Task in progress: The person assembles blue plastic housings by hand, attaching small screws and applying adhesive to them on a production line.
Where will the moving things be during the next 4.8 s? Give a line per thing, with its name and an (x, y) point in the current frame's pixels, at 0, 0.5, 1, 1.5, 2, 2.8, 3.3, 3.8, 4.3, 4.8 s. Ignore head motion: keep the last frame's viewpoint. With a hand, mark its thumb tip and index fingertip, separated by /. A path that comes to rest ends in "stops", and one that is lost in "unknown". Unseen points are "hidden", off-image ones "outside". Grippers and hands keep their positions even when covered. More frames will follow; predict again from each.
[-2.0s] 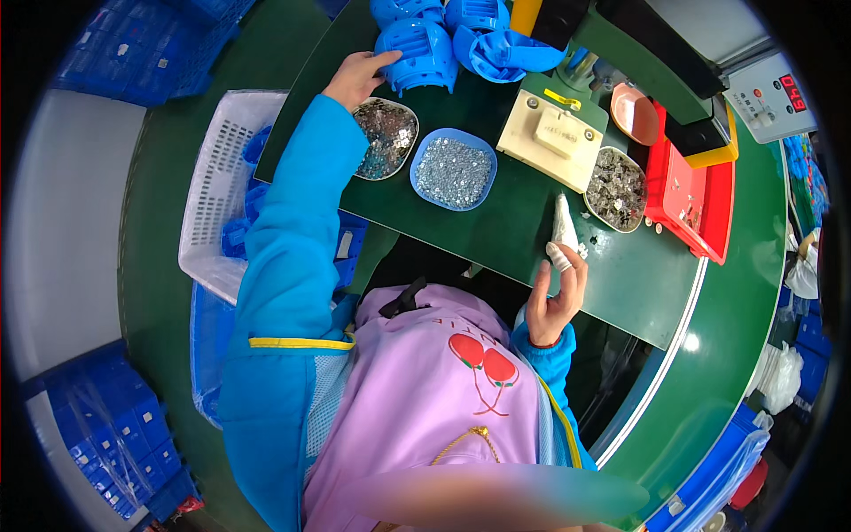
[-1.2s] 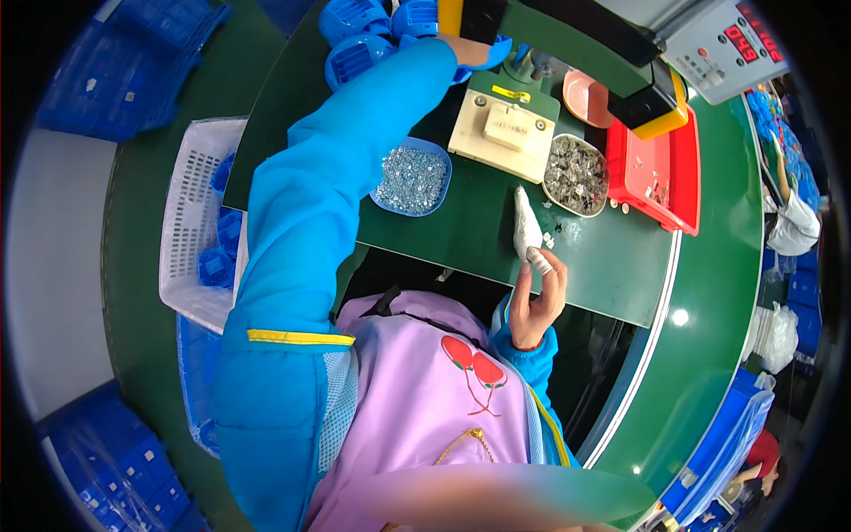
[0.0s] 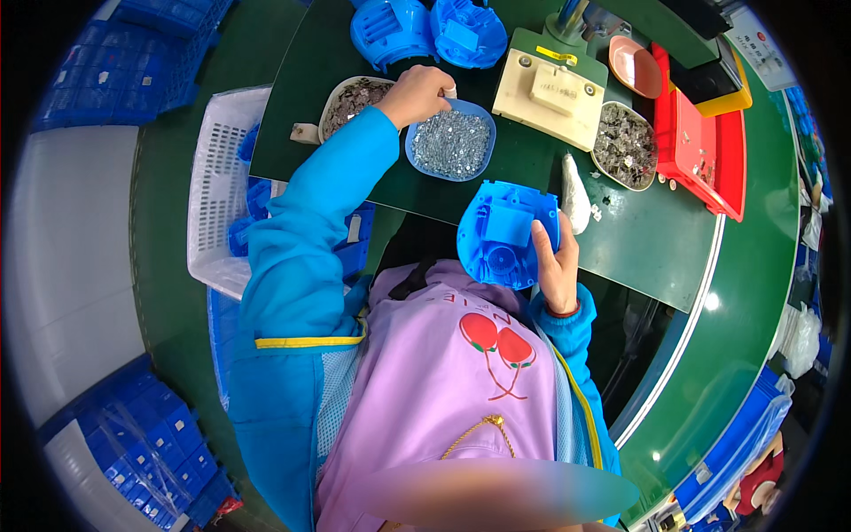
blue plastic housing: (508, 235) (505, 234) (505, 210) (506, 210) (506, 212) (560, 119) (558, 85) (572, 89) stops
left hand: (449, 108)/(450, 98) (442, 103)/(440, 96) (503, 183)/(507, 177) (510, 177)/(507, 170) (513, 178)/(509, 166) (515, 65)/(523, 92) (531, 40)/(529, 57) outside outside outside
right hand: (536, 223)/(537, 206) (529, 223)/(535, 207) (539, 199)/(541, 183) (534, 204)/(545, 185) (536, 207)/(546, 190) (629, 130)/(595, 132) (616, 96)/(592, 108) (721, 105)/(724, 79) (719, 106)/(733, 101) (717, 104)/(736, 104)

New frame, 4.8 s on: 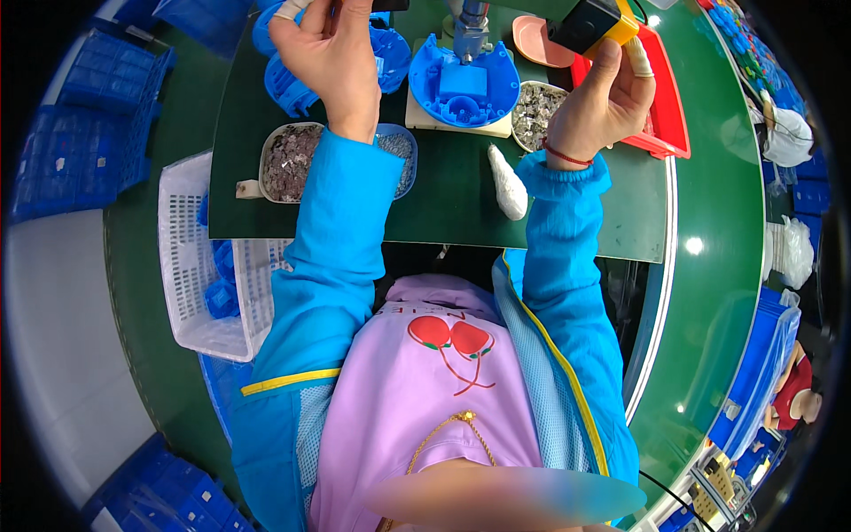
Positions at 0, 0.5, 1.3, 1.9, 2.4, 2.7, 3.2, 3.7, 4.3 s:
blue plastic housing: (464, 84) (463, 82) (465, 192) (461, 196) (462, 199) (461, 193) (487, 162) (490, 160) (444, 190)
left hand: outside (408, 49)/(419, 61) (320, 161)/(310, 154) (318, 154)/(313, 152) (312, 153)/(311, 148) (295, 153)/(289, 149) (443, 192)/(442, 185) (447, 192)/(434, 177) (414, 208)/(404, 167)
right hand: (610, 46)/(633, 39) (510, 90)/(506, 103) (504, 185)/(502, 158) (498, 184)/(494, 159) (499, 188)/(498, 158) (489, 191)/(499, 154) (505, 175)/(550, 145) (489, 186)/(556, 156) (547, 178)/(550, 171)

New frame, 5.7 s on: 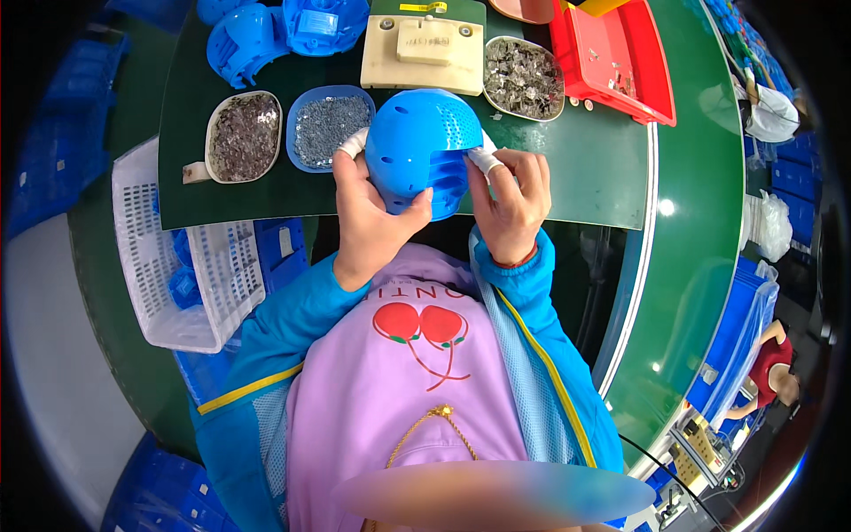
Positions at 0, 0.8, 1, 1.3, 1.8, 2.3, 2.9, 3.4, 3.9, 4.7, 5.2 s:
blue plastic housing: (423, 154) (222, 96) (165, 98) (203, 76) (192, 83) stops
blue plastic housing: (324, 23) (324, 23) (324, 23) (324, 23) (323, 12) (340, 187) (414, 198) (412, 194) (403, 181) (403, 180) (413, 178)
left hand: (431, 193)/(376, 132) (212, 126)/(192, 107) (156, 109)/(155, 105) (192, 83)/(188, 90) (292, 4)/(286, 5) (345, 143)/(347, 135) (337, 98)/(335, 87) (326, 90)/(326, 83) (398, 145)/(391, 137) (406, 147)/(410, 122) (405, 146)/(404, 113)
right hand: (473, 163)/(480, 154) (438, 210)/(446, 165) (426, 197)/(423, 163) (428, 187)/(426, 160) (418, 191)/(417, 166) (381, 206)/(397, 119) (447, 183)/(437, 168) (448, 178)/(436, 165) (437, 173)/(433, 159) (439, 176)/(440, 159) (465, 164)/(452, 155)

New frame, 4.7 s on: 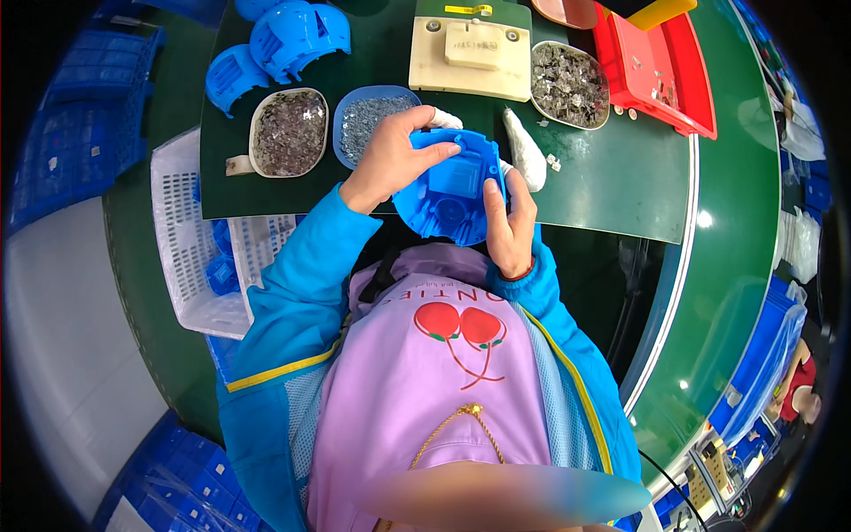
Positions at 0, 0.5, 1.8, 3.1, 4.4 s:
blue plastic housing: (451, 185) (461, 183) (477, 44) (477, 44) (500, 160)
left hand: (454, 151)/(458, 126) (453, 151)/(453, 117) outside (390, 6)/(404, 18) (301, 129)/(293, 129)
right hand: (486, 183)/(487, 165) (513, 171)/(499, 161) (682, 28)/outside (604, 36)/(584, 39) (549, 147)/(538, 132)

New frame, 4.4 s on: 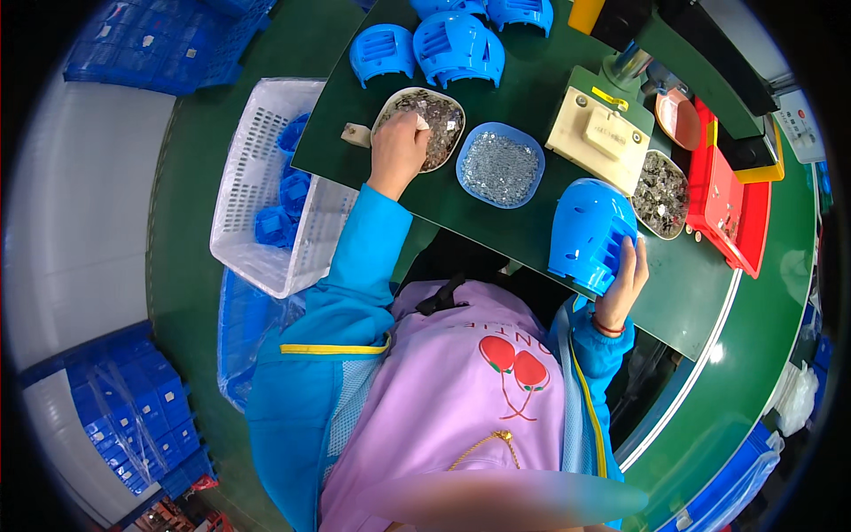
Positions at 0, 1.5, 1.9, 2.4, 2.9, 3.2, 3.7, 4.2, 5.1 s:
blue plastic housing: (592, 235) (621, 216) (631, 222) (571, 234) (594, 236) (597, 233) (595, 238) (590, 232) outside
left hand: (425, 130)/(418, 127) (559, 218)/(553, 215) (565, 223)/(556, 178) (525, 232)/(523, 185) (554, 248)/(544, 188) (567, 257)/(551, 187) (566, 261)/(553, 189) (562, 246)/(548, 190) (521, 1)/outside
right hand: (629, 240)/(623, 224) (614, 222)/(662, 214) (611, 229)/(667, 222) (640, 263)/(648, 252) (633, 265)/(644, 262) (610, 256)/(623, 252) (589, 265)/(609, 258) (639, 284)/(673, 253) (559, 246)/(570, 230)

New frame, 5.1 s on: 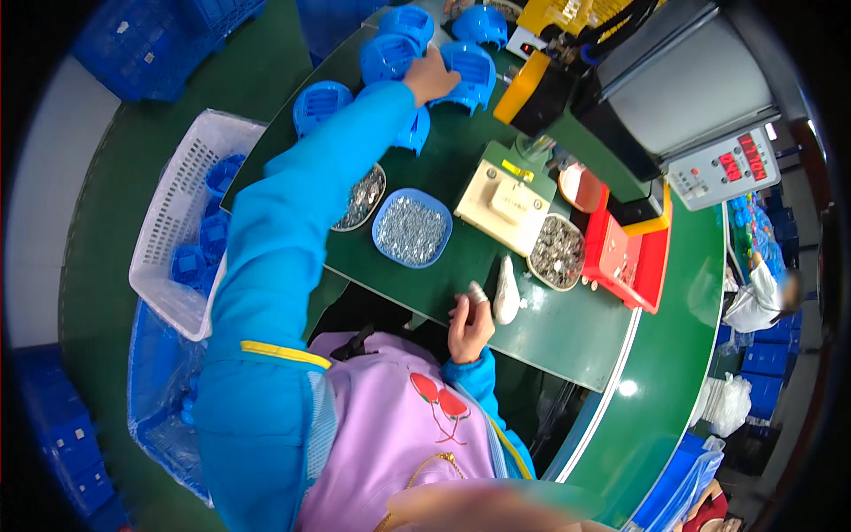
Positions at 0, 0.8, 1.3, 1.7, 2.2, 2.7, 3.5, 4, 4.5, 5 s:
blue plastic housing: (408, 126) (408, 126) (408, 126) (408, 126) (408, 126) (408, 126) (406, 115) (460, 99) (463, 96) (470, 95)
blue plastic housing: (465, 74) (474, 44) (481, 20) (498, 15) stops
blue plastic housing: (388, 60) (388, 60) (388, 60) (388, 60) (437, 72) (455, 55) (464, 43) stops
left hand: (456, 76)/(432, 46) (455, 62)/(451, 47) (465, 48)/(465, 35) (403, 30)/(381, 26) (431, 57)/(408, 53) (444, 81)/(450, 43) (368, 156)/(401, 85) (442, 121)/(456, 84) (441, 114)/(446, 95) (463, 108)/(467, 92)
right hand: (461, 299)/(471, 285) (452, 300)/(460, 289) (447, 306)/(456, 296) (455, 300)/(461, 291) (451, 301)/(459, 293) stops

